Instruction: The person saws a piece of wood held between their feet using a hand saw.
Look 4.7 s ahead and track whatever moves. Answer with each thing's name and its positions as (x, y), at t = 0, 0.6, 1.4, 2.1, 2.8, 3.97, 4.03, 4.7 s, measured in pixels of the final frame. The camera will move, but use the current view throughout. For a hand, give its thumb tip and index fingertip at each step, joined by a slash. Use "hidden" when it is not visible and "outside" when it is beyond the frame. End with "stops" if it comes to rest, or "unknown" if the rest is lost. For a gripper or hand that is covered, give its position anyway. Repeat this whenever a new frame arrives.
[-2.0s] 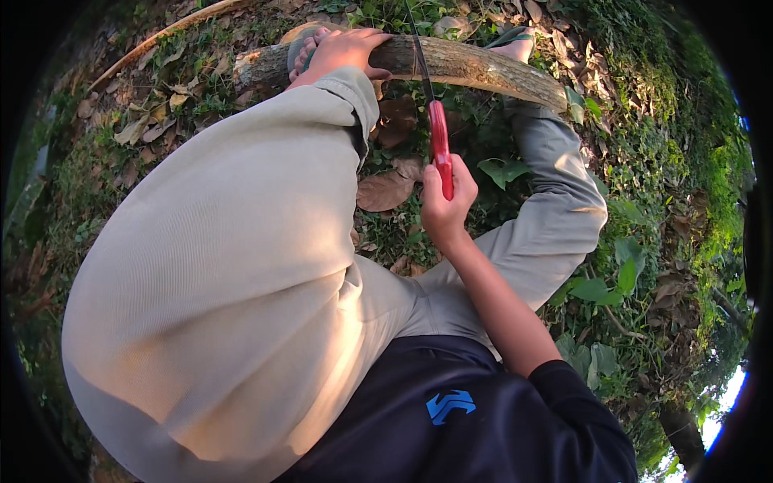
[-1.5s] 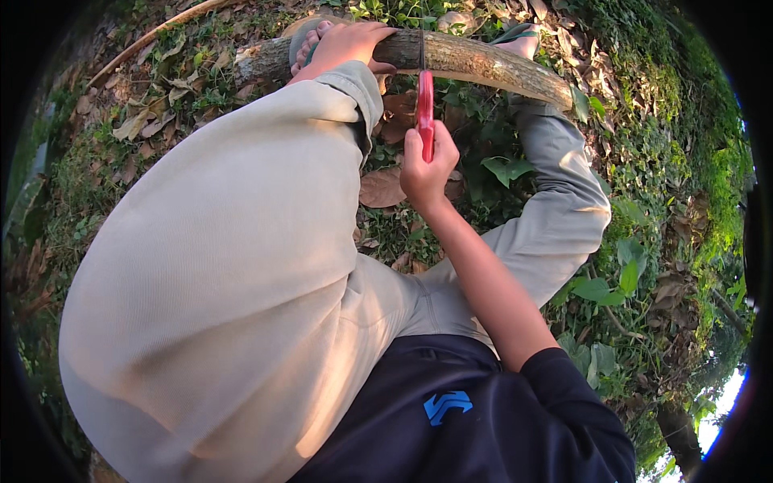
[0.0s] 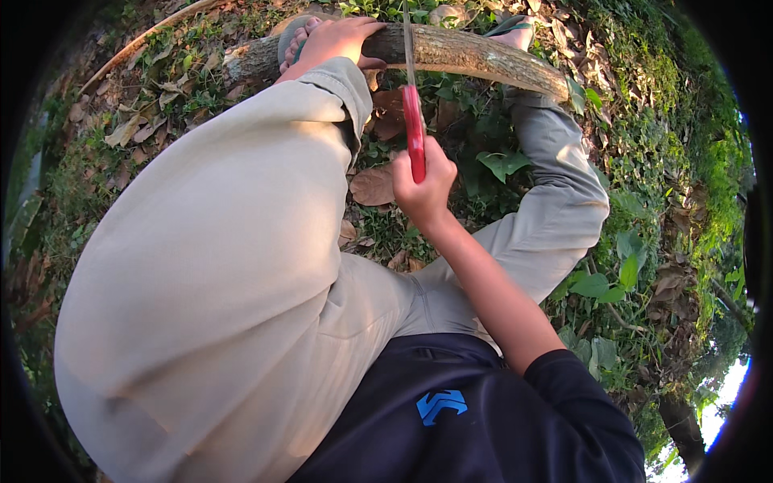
hand saw with red handle: (411, 87) (434, 47) (414, 62) (421, 99) (434, 41) (433, 101) (429, 51) (410, 90)
left hand: (379, 60)/(382, 21) (395, 62)/(398, 22) (379, 61)/(383, 23) (380, 66)/(383, 28) (388, 60)/(393, 23) (381, 61)/(384, 24) (382, 61)/(386, 24) (381, 65)/(383, 34)
right hand: (406, 151)/(411, 150) (422, 89)/(423, 102) (402, 119)/(407, 125) (412, 158)/(413, 159) (427, 85)/(429, 99) (429, 149)/(425, 155) (426, 117)/(426, 129) (402, 149)/(411, 144)

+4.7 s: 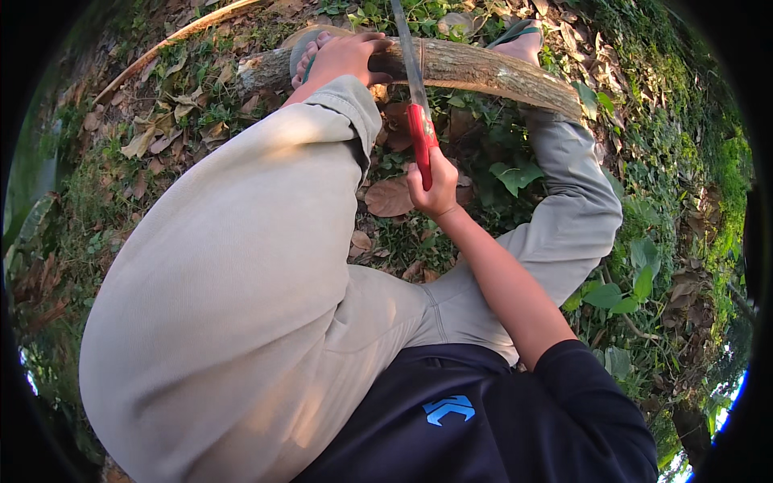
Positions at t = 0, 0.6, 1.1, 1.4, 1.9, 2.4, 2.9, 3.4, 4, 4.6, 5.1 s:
hand saw with red handle: (417, 103) (433, 55) (491, 36) (517, 35) (485, 10) (453, 52) (439, 110) (451, 128) (447, 93) (446, 107) (441, 77)
thick curved log with bark: (411, 62) (412, 62) (416, 61) (421, 60) (415, 45) (410, 45) (407, 45) (409, 45) (400, 48) (400, 47) (406, 49)
left hand: (387, 78)/(387, 46) (388, 73)/(387, 42) (382, 74)/(379, 45) (383, 73)/(382, 46) (375, 65)/(374, 43) (375, 66)/(376, 35) (370, 66)/(371, 34) (375, 64)/(377, 32) (373, 63)/(374, 34) (378, 63)/(381, 35) (380, 64)/(382, 36)
right hand: (411, 162)/(420, 157) (431, 103)/(433, 116) (485, 76)/(486, 90) (484, 100)/(504, 66) (487, 56)/(494, 34) (458, 100)/(455, 114) (435, 167)/(438, 178) (447, 187)/(451, 194) (458, 139)/(459, 161) (461, 161)/(456, 176) (449, 128)/(448, 138)

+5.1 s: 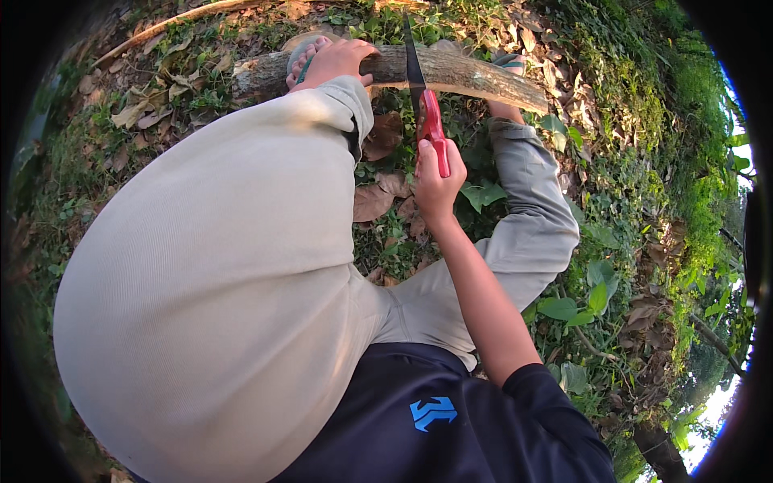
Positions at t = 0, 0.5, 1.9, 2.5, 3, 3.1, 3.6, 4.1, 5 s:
hand saw with red handle: (423, 94) (423, 114) (396, 97) (402, 87) (421, 61) (410, 96) (401, 139) (412, 126) (514, 43)
thick curved log with bark: (394, 66) (394, 66) (384, 66) (393, 71) (399, 69) (395, 73) (393, 71) (393, 69) (408, 74)
right hand: (424, 140)/(422, 150) (408, 175)/(414, 178) (385, 139)/(391, 146) (385, 135)/(389, 142) (409, 91)/(410, 102) (393, 145)/(396, 150) (387, 190)/(393, 192) (396, 181)/(403, 183) (465, 110)/(495, 77)

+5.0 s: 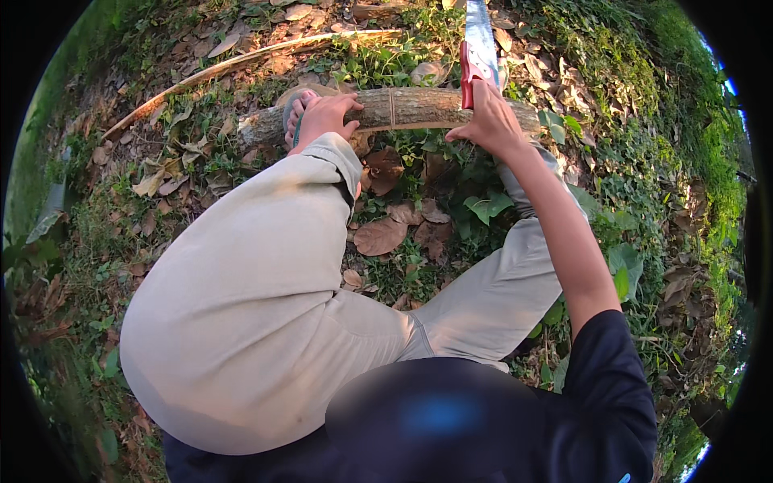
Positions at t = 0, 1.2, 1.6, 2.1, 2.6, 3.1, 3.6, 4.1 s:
hand saw with red handle: (479, 51) (408, 109) (401, 133) (406, 151) (410, 149) (396, 120) (390, 102) (391, 87)
thick curved log with bark: (391, 109) (375, 86) (366, 88) (367, 87) (362, 88) (360, 87) (365, 86) (369, 86)
right hand: (452, 130)/(471, 91) (437, 161)/(428, 164) (420, 175)/(424, 182) (412, 183)/(420, 196) (417, 177)/(426, 197) (408, 145)/(419, 169) (401, 127)/(411, 150) (400, 104)/(407, 128)

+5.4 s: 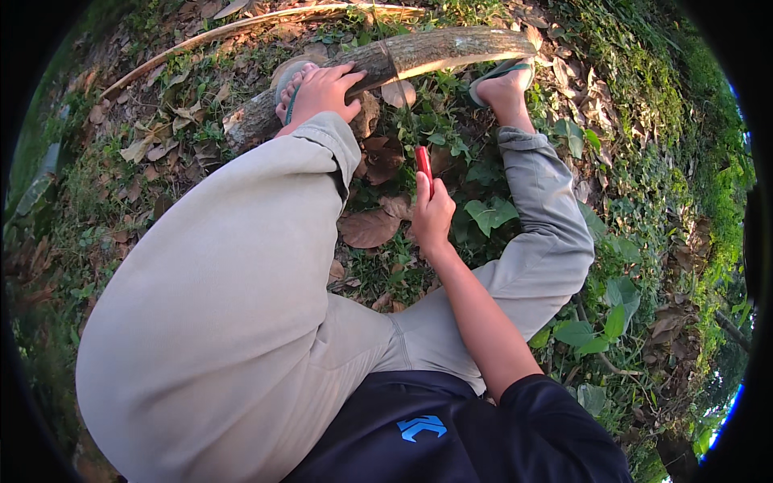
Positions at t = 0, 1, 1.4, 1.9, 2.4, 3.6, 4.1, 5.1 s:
hand saw with red handle: (419, 145) (448, 144) (480, 206) (388, 43) (423, 168) (399, 51) (399, 55) (431, 149)
right hand: (421, 174)/(424, 191) (466, 169)/(466, 208) (498, 248)/(498, 282) (398, 56)/(405, 86) (428, 199)/(431, 219) (411, 57)/(420, 90) (408, 69)/(416, 93) (435, 178)/(446, 204)

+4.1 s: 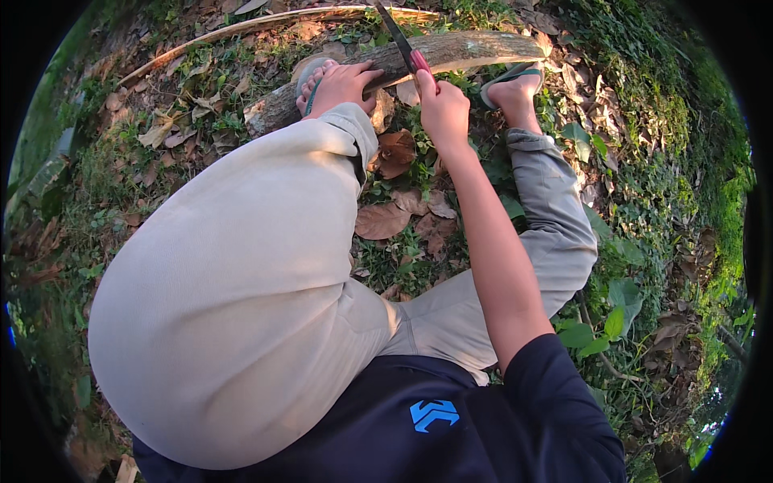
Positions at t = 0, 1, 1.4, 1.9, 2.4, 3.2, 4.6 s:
hand saw with red handle: (413, 57) (441, 146) (455, 75) (453, 104) (533, 186) (415, 5) (453, 40)
thick curved log with bark: (390, 64) (387, 62) (383, 62) (397, 62) (385, 64) (397, 63) (402, 80)
left hand: (373, 97)/(380, 70) (369, 96)/(376, 69) (367, 98)/(376, 70) (384, 98)/(395, 73) (365, 98)/(374, 76) (366, 101)/(377, 76) (341, 91)/(348, 87)
right hand: (422, 70)/(429, 93) (444, 174)/(454, 199) (471, 83)/(481, 116) (476, 146)/(473, 173) (546, 251)/(533, 264) (452, 72)/(439, 43) (453, 99)/(458, 83)

